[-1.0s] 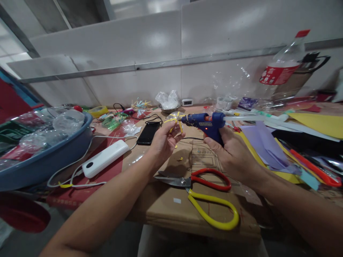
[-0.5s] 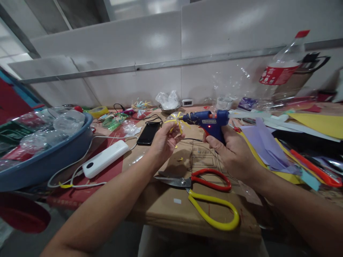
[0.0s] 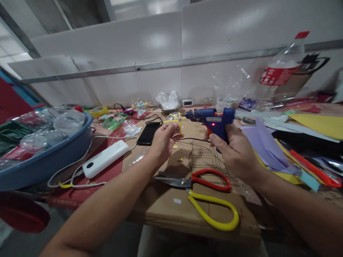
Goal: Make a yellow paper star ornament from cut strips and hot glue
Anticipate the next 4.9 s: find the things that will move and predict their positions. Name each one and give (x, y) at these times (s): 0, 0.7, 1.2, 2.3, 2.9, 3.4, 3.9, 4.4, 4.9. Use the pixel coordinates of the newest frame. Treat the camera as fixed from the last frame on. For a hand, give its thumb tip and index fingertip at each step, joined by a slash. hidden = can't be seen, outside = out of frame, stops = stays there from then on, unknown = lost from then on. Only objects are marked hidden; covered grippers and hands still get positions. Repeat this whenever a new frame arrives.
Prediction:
yellow paper star ornament: (176, 122) (167, 116) (186, 123) (190, 129) (188, 129) (181, 125) (181, 126) (188, 128) (193, 128)
blue hot glue gun: (217, 120) (221, 114) (206, 128) stops
left hand: (179, 123)/(176, 126) (166, 117)/(164, 119) (181, 125)/(179, 124) (190, 134)/(189, 133) (188, 132)/(187, 130) (183, 130)/(179, 129) (181, 128)/(176, 129) (188, 131)/(183, 132) (193, 132)/(189, 134)
right hand: (211, 133)/(207, 129) (216, 113)/(221, 121) (203, 122)/(199, 119) (195, 136)/(193, 134) (191, 137)/(188, 132) (186, 131)/(186, 128) (195, 135)/(196, 130) (193, 135)/(190, 133) (196, 132)/(194, 132)

